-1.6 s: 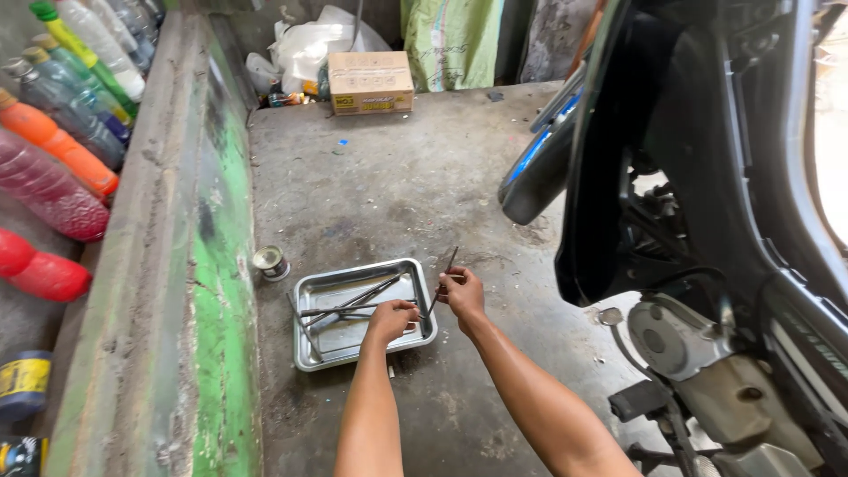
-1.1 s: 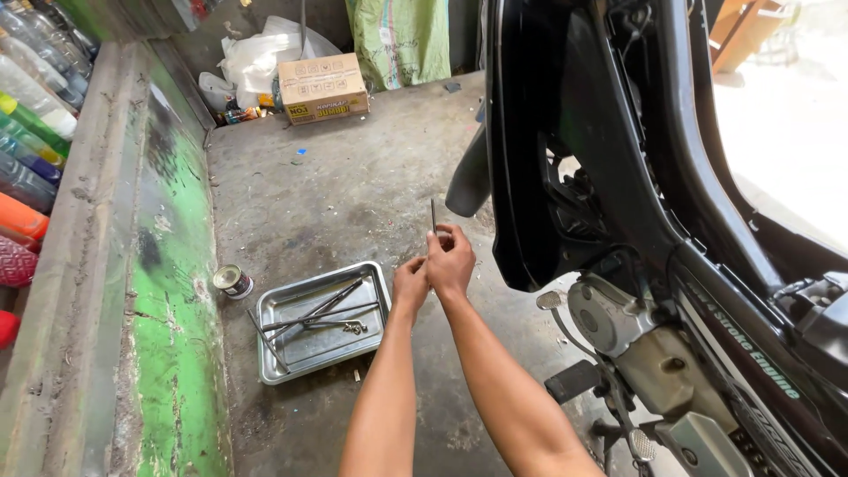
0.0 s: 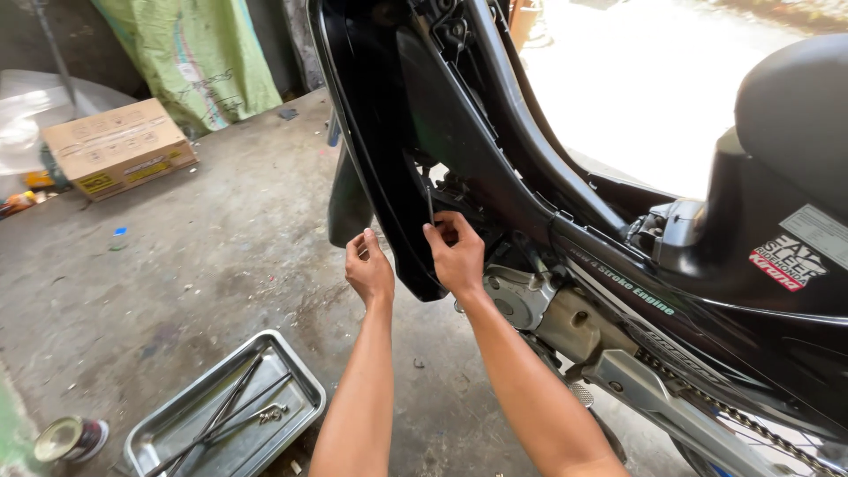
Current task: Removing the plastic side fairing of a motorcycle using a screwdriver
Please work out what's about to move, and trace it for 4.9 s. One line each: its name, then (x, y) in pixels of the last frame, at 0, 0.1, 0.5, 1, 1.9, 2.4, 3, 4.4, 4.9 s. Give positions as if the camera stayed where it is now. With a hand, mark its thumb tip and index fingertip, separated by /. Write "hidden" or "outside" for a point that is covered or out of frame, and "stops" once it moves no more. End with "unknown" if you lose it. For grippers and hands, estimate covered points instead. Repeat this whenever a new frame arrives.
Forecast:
thin metal screwdriver: (431, 209) (435, 208) (446, 216) (510, 194) (496, 154) (489, 156) (494, 157) (494, 150) (490, 152)
black plastic side fairing: (431, 133) (431, 133) (410, 143) (409, 136) (425, 131) (423, 130) (422, 130) (420, 133) (415, 137)
left hand: (370, 230)/(369, 235) (366, 223)/(364, 225) (350, 222)/(364, 215) (347, 214)/(363, 207) (366, 181)/(368, 171) (367, 180)/(366, 165) (385, 165)/(351, 128) (402, 157)/(381, 156) (393, 151)/(376, 153)
right hand: (427, 226)/(431, 219) (432, 229)/(436, 221) (445, 236)/(449, 228) (502, 198)/(509, 192) (504, 168)/(502, 158) (500, 176)/(499, 153) (505, 179)/(509, 155) (500, 168)/(505, 157) (498, 170)/(502, 159)

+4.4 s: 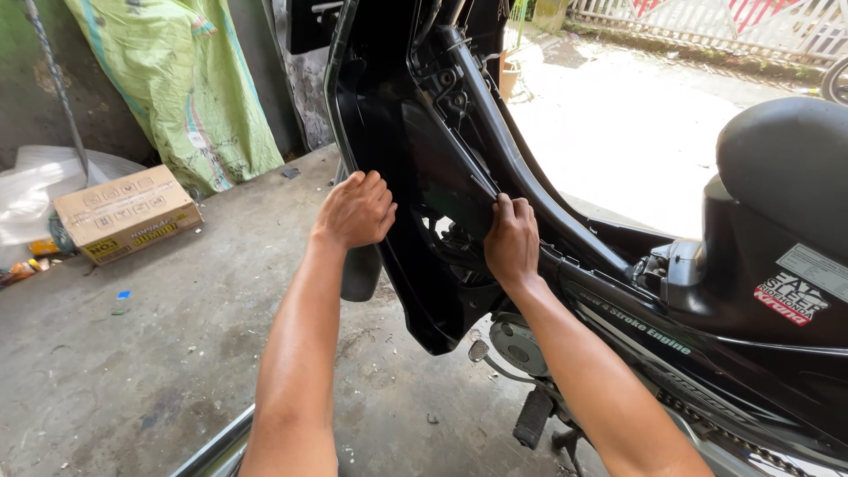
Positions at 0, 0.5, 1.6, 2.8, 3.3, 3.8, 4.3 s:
thin metal screwdriver: (486, 189) (483, 191) (476, 203) (458, 222) (437, 229) (443, 218) (441, 165)
black plastic side fairing: (413, 179) (409, 183) (400, 190) (376, 208) (349, 223) (352, 215) (331, 153)
left hand: (398, 203)/(377, 203) (388, 199)/(372, 202) (382, 206)/(363, 209) (358, 241)/(332, 243) (335, 262)/(307, 264) (341, 269)/(309, 272) (333, 209)/(307, 213)
right hand: (494, 206)/(498, 195) (492, 208)/(495, 197) (484, 219)/(487, 210) (472, 234)/(472, 225) (454, 243)/(453, 239) (459, 230)/(460, 223) (458, 177)/(460, 170)

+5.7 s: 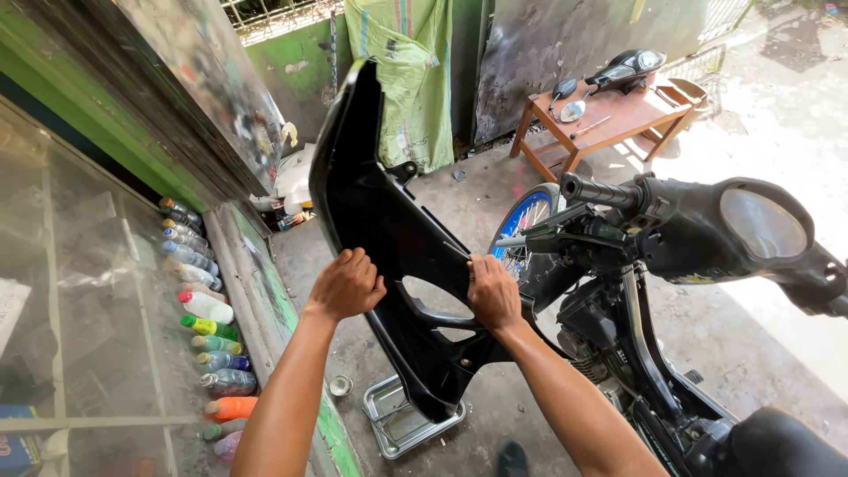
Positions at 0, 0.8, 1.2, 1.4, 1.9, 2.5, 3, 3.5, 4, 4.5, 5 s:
thin metal screwdriver: (458, 252) (447, 183) hidden hidden hidden hidden (379, 105) (382, 132) (391, 159) (393, 169) (391, 173)
black plastic side fairing: (395, 245) (403, 148) (379, 115) (367, 101) (353, 116) (349, 113) (335, 90) (342, 117) (352, 147) (360, 164) (360, 170)
left hand: (383, 275)/(365, 277) (377, 189)/(367, 186) (351, 149)/(345, 110) (347, 128)/(311, 105) (344, 137)/(334, 156) (341, 134)/(327, 142) (343, 133)/(325, 133) (354, 150)/(339, 146) (361, 169)/(351, 158) (368, 178)/(360, 168) (365, 179)/(358, 173)
right hand: (469, 262)/(471, 256) (453, 186)/(456, 188) (435, 170)/(435, 178) (419, 163)/(419, 173) (398, 169)/(400, 180) (392, 167)/(394, 175) (379, 95)/(380, 96) (384, 127)/(378, 117) (393, 154)/(389, 145) (398, 165)/(394, 156) (396, 167)/(392, 160)

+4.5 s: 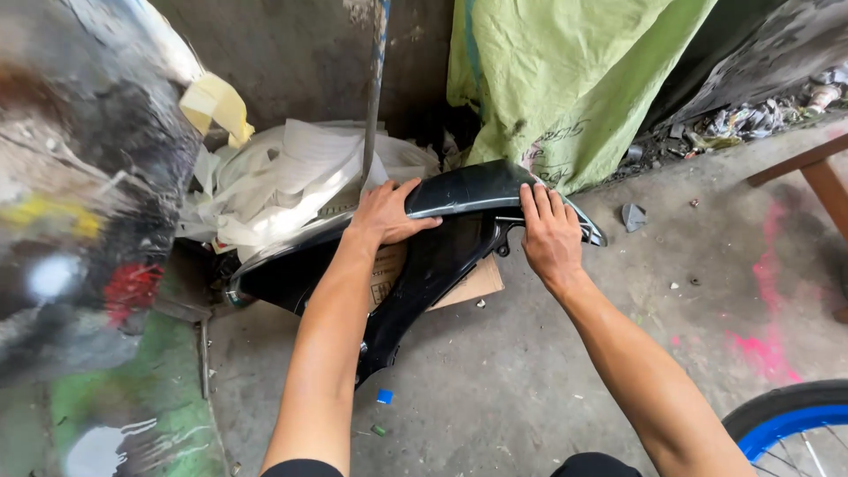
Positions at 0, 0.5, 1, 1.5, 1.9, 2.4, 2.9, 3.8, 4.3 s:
thin metal screwdriver: (511, 220) (506, 230) (503, 235) (494, 227) (496, 228) (500, 230) (509, 260) (692, 359) (808, 436)
black plastic side fairing: (424, 249) (423, 251) (416, 250) (413, 251) (415, 251) (421, 252) (483, 163) stops
left hand: (436, 224)/(417, 179) (428, 228)/(409, 194) (396, 223)/(375, 207) (393, 229)/(365, 217) (393, 234)/(368, 220) (385, 246)/(365, 223) (409, 277)/(393, 254) (657, 354)/(658, 318) (708, 386)/(718, 351)
right hand: (530, 208)/(522, 180) (522, 215)/(516, 193) (522, 222)/(512, 197) (507, 220)/(503, 195) (510, 223)/(505, 195) (512, 229)/(512, 197) (526, 261)/(516, 234) (699, 386)/(694, 377) (808, 470)/(801, 451)

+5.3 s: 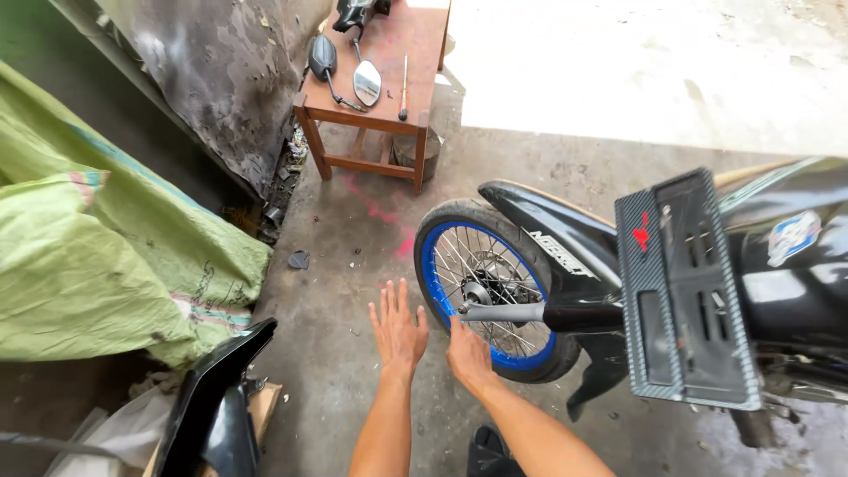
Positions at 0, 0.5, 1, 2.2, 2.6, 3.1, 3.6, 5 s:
thin metal screwdriver: (445, 314) hidden hidden hidden outside (805, 12) outside outside
left hand: (421, 311)/(402, 280) (396, 288)/(385, 242) (379, 180)/(376, 130) outside outside outside outside outside
right hand: (458, 342)/(453, 321) (472, 319)/(472, 303) (468, 191)/(476, 184) (605, 21)/(609, 32) outside (778, 28)/(795, 25) outside outside

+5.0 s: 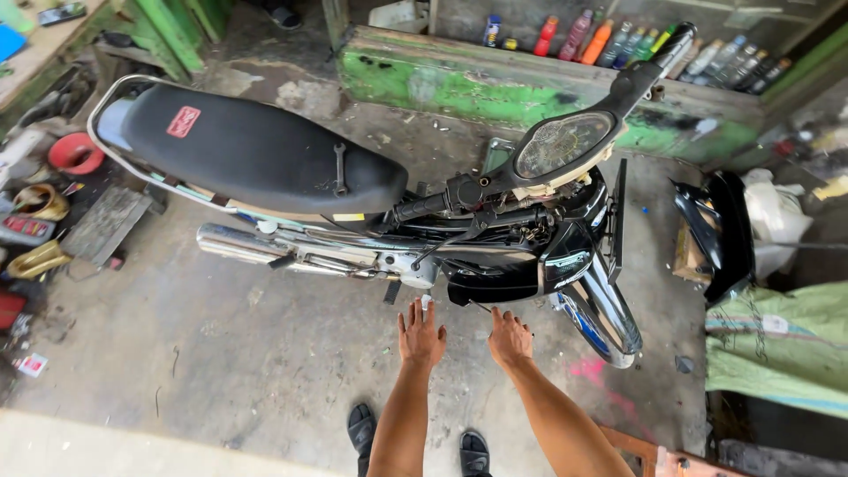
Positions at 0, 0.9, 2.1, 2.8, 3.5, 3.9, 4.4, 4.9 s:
thin metal screwdriver: (482, 307) (472, 280) (448, 268) (463, 267) (460, 254) (457, 249) (449, 242) (443, 240)
left hand: (443, 328)/(430, 302) (428, 286)/(422, 261) (443, 273)/(444, 257) (449, 267)/(453, 261) (441, 256)/(446, 253) (441, 253)/(443, 249) (434, 246)/(437, 242) (433, 240)/(433, 237)
right hand: (501, 329)/(494, 310) (484, 302)/(483, 283) (452, 283)/(454, 268) (468, 270)/(473, 265) (474, 255)/(475, 253) (472, 250)/(470, 248) (462, 247)/(459, 245) (454, 243)/(449, 244)

